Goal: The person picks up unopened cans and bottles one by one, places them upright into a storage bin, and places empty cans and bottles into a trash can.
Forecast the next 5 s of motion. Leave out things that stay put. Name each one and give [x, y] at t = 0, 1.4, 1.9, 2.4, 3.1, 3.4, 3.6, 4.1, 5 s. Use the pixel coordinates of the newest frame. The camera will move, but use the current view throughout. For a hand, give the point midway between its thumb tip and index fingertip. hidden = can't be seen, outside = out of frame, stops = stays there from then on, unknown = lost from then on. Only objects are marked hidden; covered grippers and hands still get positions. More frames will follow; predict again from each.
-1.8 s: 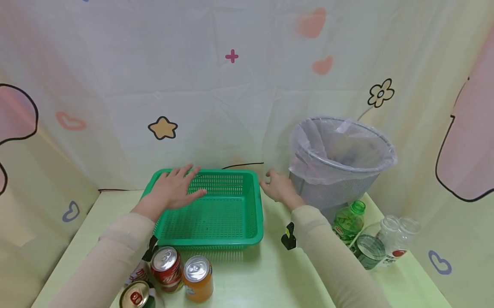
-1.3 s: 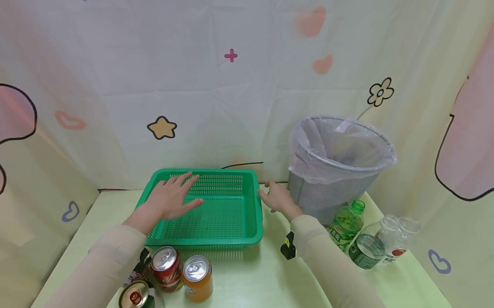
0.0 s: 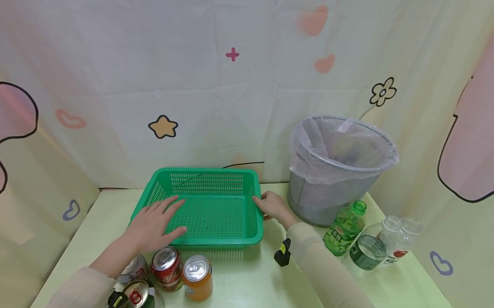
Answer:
left hand: [191, 210] [155, 240] [150, 253] [150, 257] [153, 256] [154, 257] [154, 257] [152, 257] [148, 256]

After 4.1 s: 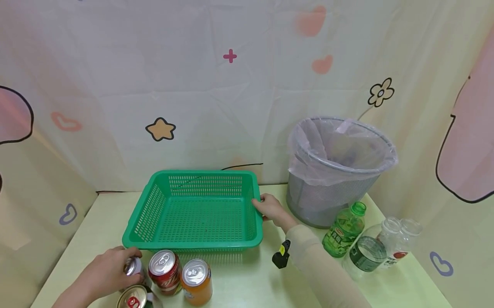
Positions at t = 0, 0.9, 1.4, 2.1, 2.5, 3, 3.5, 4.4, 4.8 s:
silver-white Coca-Cola can: [134, 270] [131, 271] [121, 274] [108, 256] [102, 241] [103, 229] [112, 216] [136, 204] [146, 203]
left hand: [150, 261] [146, 260] [137, 258] [124, 240] [119, 227] [122, 216] [133, 202] [155, 193] [162, 192]

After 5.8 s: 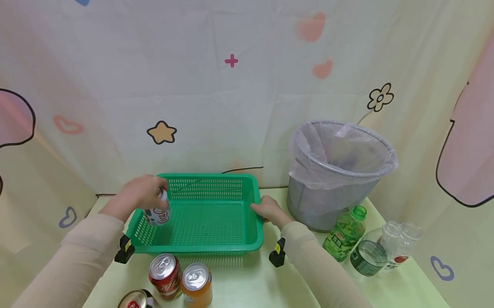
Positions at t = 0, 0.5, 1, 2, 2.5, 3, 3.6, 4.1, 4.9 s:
silver-white Coca-Cola can: [157, 208] [159, 208] [166, 210] [169, 211] [170, 209] [171, 206] [173, 202] stops
left hand: [173, 195] [175, 194] [181, 195] [183, 197] [184, 194] [185, 191] [186, 187] stops

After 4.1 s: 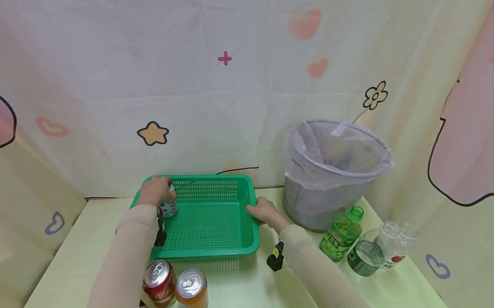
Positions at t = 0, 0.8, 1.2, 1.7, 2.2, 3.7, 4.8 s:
left hand: [180, 186] [178, 187] [177, 184] [176, 184] [171, 189] [171, 231] [160, 275]

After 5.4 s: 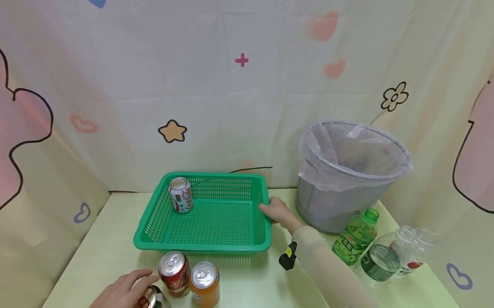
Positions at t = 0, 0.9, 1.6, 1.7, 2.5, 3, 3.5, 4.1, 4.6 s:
left hand: [168, 289] [174, 293] [177, 293] [177, 293] [174, 293] [174, 294] [175, 295] [176, 297] [171, 297]

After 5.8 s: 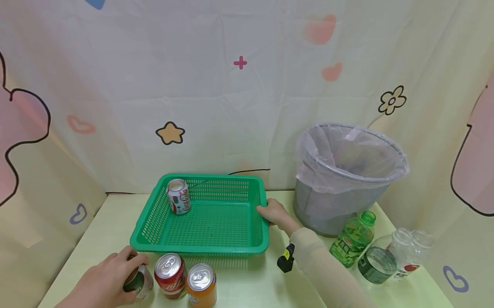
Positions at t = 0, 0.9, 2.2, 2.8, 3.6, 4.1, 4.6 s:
green can with gold top: [139, 280] [133, 266] [146, 229] [156, 219] [171, 215] stops
left hand: [153, 274] [148, 259] [158, 222] [168, 212] [182, 208] [184, 207] [183, 204]

